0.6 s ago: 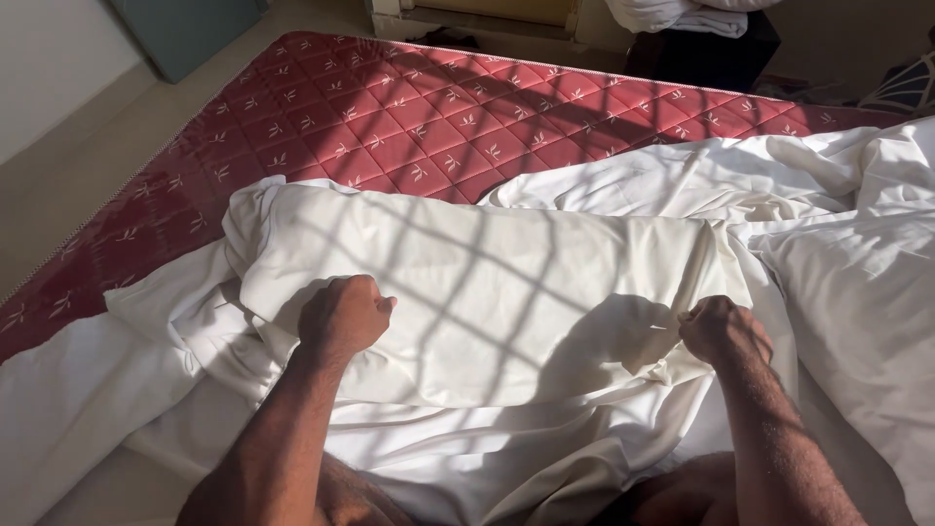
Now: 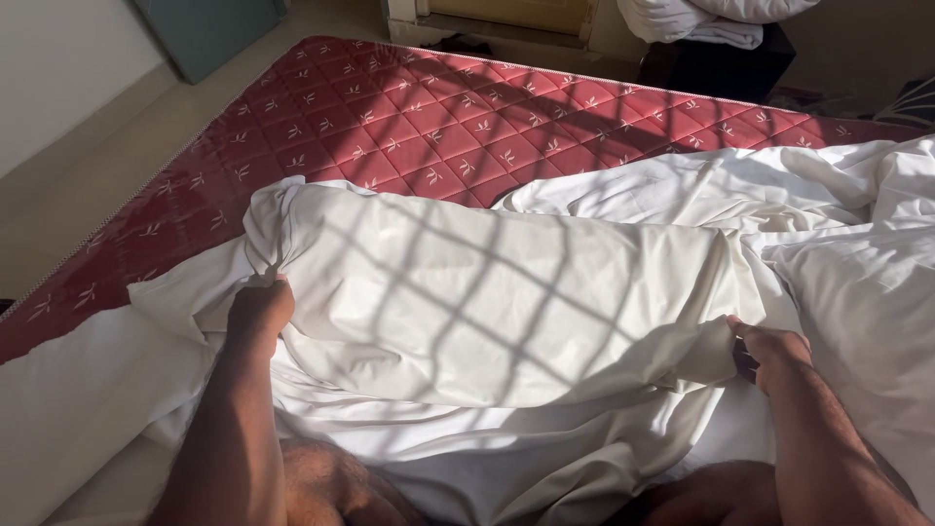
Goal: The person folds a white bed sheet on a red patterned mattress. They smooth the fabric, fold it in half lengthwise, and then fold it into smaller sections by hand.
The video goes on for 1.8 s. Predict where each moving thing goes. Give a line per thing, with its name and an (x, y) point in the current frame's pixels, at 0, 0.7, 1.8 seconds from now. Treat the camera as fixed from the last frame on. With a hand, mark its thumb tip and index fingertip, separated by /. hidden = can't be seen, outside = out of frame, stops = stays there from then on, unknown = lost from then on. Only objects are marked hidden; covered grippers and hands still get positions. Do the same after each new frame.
left hand: (280, 274)/(275, 299) (271, 273)/(281, 288) (421, 283)/(416, 245)
right hand: (732, 318)/(741, 333) (741, 300)/(739, 321) (610, 305)/(663, 274)

